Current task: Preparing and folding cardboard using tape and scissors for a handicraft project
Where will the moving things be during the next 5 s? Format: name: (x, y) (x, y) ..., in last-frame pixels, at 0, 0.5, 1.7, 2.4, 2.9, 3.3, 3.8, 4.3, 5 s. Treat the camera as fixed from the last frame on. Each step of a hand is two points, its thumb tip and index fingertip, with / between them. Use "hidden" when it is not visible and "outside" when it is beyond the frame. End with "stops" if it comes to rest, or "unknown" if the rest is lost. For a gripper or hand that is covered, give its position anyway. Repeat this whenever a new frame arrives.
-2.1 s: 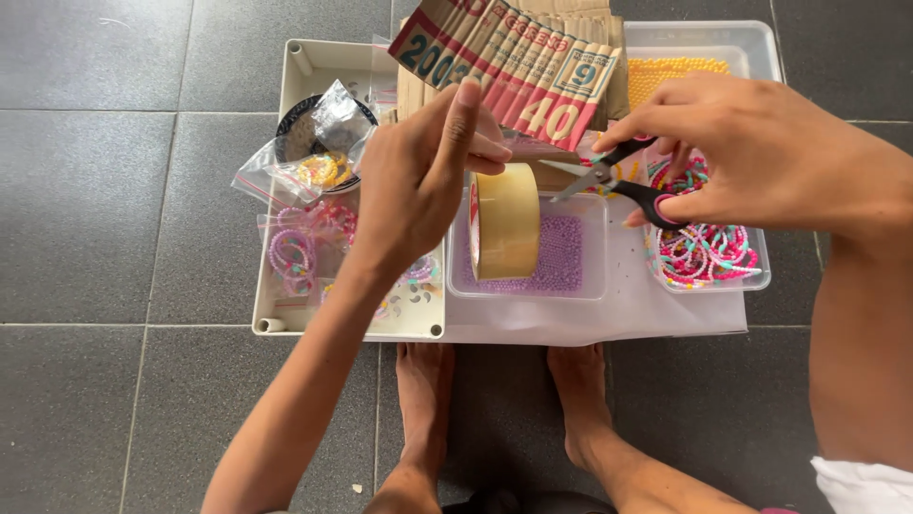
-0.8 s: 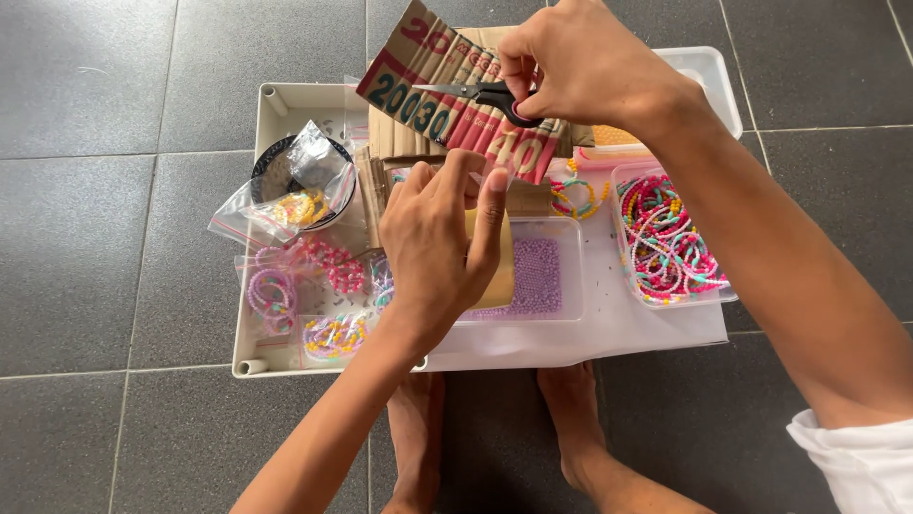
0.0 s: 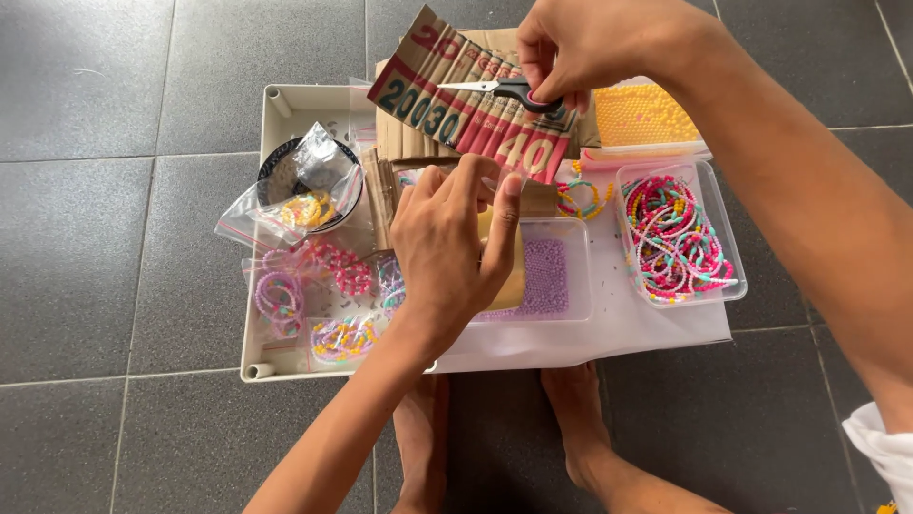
black and pink scissors: (502, 89) (494, 103) (496, 121) (510, 141) (510, 146) (513, 158) (525, 152) (508, 147) (511, 111)
strip of clear tape: (522, 186) (523, 179) (535, 188) (539, 195) (539, 201) (532, 200) (543, 217) (538, 220) (513, 184)
left hand: (514, 182)/(499, 185) (512, 178)/(498, 183) (532, 200)/(517, 124) (539, 212)/(548, 164) (544, 219)/(546, 180) (530, 213)/(545, 182) (550, 236)/(553, 168) (542, 243)/(550, 162) (511, 199)/(512, 160)
right hand: (536, 99)/(545, 92) (541, 109)/(539, 104) (525, 154)/(532, 132) (527, 172)/(531, 155) (528, 188)/(540, 172) (535, 194)/(543, 161) (532, 189)/(541, 149) (527, 201)/(526, 151) (549, 121)/(557, 113)

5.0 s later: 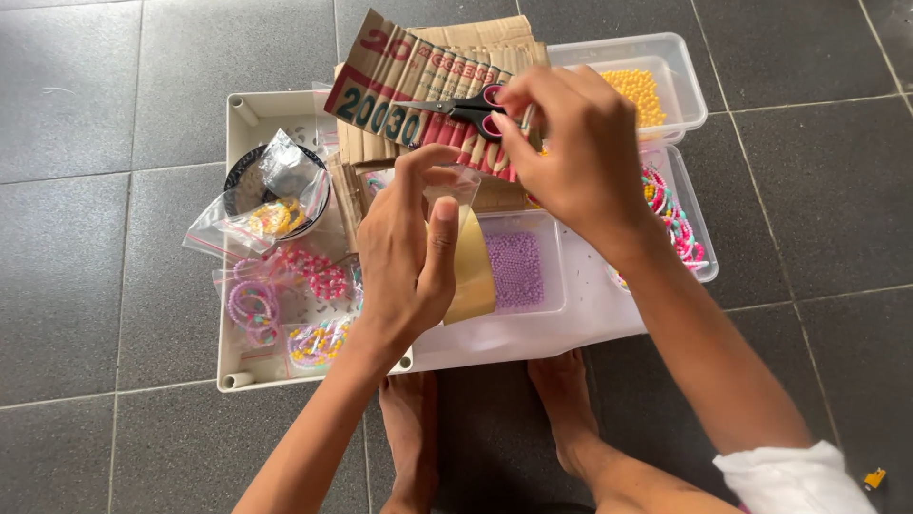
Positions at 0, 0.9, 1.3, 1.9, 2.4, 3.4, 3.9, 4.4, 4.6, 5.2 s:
roll of clear packing tape: (465, 266) (465, 266) (465, 266) (460, 274) (394, 265) (378, 284) (361, 278) stops
rolled cardboard with blue print inside: hidden (512, 191) (513, 191) (541, 202) (487, 225) (458, 221) (478, 210) (462, 219) stops
strip of clear tape: (454, 186) (477, 192) (469, 188) (483, 214) (340, 179) (390, 176) hidden hidden hidden hidden
left hand: (446, 202)/(457, 161) (476, 207)/(472, 174) (467, 202)/(464, 176) (487, 214)/(501, 215) (324, 180)/(399, 213) (396, 182)/(380, 216) (542, 267)/(527, 231) (510, 264)/(493, 256) (520, 275)/(493, 256) (540, 351)/(495, 264)
right hand: (499, 118)/(505, 110) (493, 197)/(518, 197) (518, 194)/(542, 196) (560, 208)/(584, 222) (520, 221)/(538, 237) (487, 210)/(504, 223) (522, 199)/(519, 223) (493, 210)/(525, 192) (487, 206)/(492, 195) (485, 206)/(497, 192)

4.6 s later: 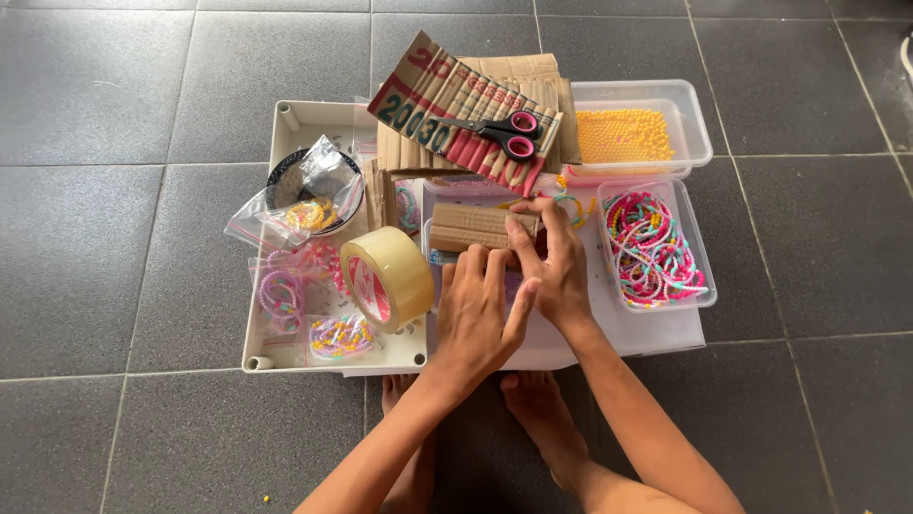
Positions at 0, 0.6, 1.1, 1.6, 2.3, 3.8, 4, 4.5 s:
left hand: (538, 284)/(512, 266) (552, 355)/(514, 274) (566, 332)/(519, 293) (560, 324)/(519, 274) (552, 320)/(518, 275) (534, 314)/(520, 292) (531, 318)/(519, 295) (534, 325)/(524, 305)
right hand: (510, 220)/(515, 211) (508, 220)/(519, 209) (508, 233)/(521, 215) (505, 240)/(519, 218) (506, 241)/(518, 220) (497, 269)/(514, 218) (494, 268)/(505, 221) (502, 269)/(506, 224)

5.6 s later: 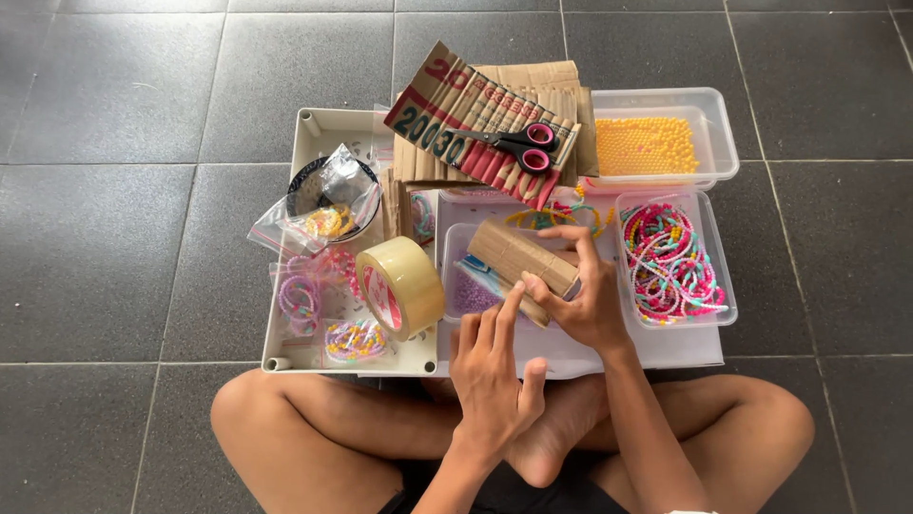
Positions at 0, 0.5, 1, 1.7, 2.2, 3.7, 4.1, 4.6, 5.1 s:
rolled cardboard with blue print inside: (519, 266) (509, 270) (507, 255) (505, 259) (525, 265) (506, 278) stops
left hand: (541, 361)/(520, 286) (506, 334)/(526, 310) (495, 327)/(518, 314) (536, 332)/(538, 310) (552, 287)/(530, 233) (555, 305)/(529, 266) (556, 291)/(531, 266) (545, 283)/(530, 264) (532, 281)/(529, 265)
right hand: (528, 278)/(544, 238) (512, 291)/(518, 249) (518, 265)/(502, 243) (520, 272)/(501, 270) (525, 287)/(558, 254) (552, 253)/(552, 258) (572, 183)/(575, 178) (550, 199)/(548, 188) (568, 227)/(574, 182)

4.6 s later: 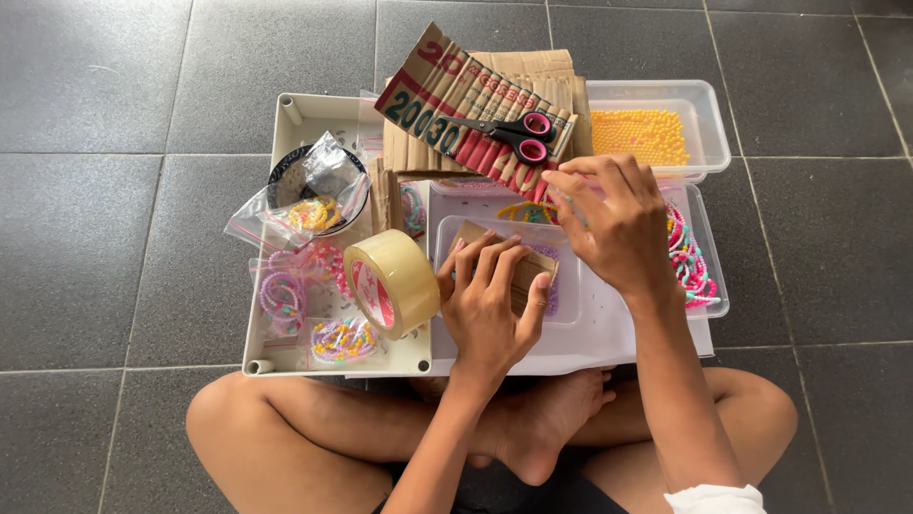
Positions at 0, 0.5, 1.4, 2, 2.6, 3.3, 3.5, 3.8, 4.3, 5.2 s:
rolled cardboard with blue print inside: (506, 267) (509, 264) (521, 271) (535, 285) (539, 302) (533, 263) (527, 265) (533, 253) (522, 242) (495, 257)
left hand: (548, 275)/(530, 256) (535, 272)/(530, 257) (512, 322)/(521, 304) (490, 316)/(462, 258) (557, 326)/(520, 282) (536, 285)/(496, 272) (523, 286)/(496, 277) (537, 286)/(514, 262) (521, 274)/(498, 259) (499, 292)/(479, 277)
right hand: (551, 188)/(549, 177) (571, 217)/(580, 168) (526, 278)/(531, 236) (544, 298)/(545, 258) (553, 296)/(553, 264) (528, 288)/(544, 257) (525, 291)/(538, 270) (536, 266)/(542, 244) (524, 263)/(538, 241) (512, 271)/(575, 216)

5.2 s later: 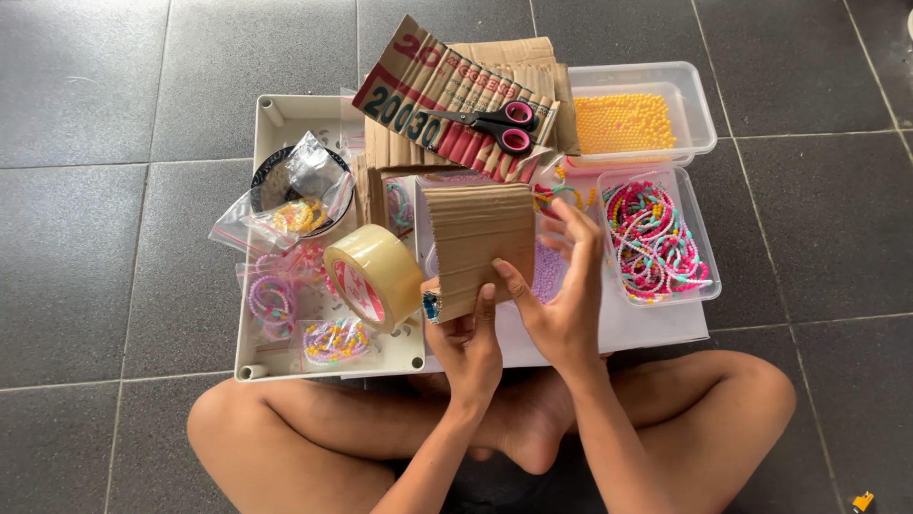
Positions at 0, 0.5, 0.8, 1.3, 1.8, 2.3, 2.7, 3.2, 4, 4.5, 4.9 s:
rolled cardboard with blue print inside: (479, 248) (454, 270) (469, 278) (475, 261) (484, 249) (475, 265) (468, 255) (480, 254) (483, 253) (470, 259) (467, 257)
left hand: (486, 284)/(465, 269) (468, 304)/(446, 294) (491, 312)/(461, 295) (486, 294)/(465, 282) (481, 274)/(451, 255) (487, 272)/(469, 251) (500, 267)/(436, 247) (521, 278)/(473, 257) (506, 272)/(410, 225) (468, 241)/(437, 203) (470, 234)/(435, 210)
right hand: (497, 261)/(558, 203) (540, 279)/(516, 267) (509, 315)/(530, 268) (528, 317)/(508, 289) (523, 295)/(536, 246) (496, 305)/(490, 260) (473, 279)/(483, 239) (486, 278)/(494, 244) (485, 271)/(493, 264) (484, 283)/(487, 243) (475, 269)/(496, 222)

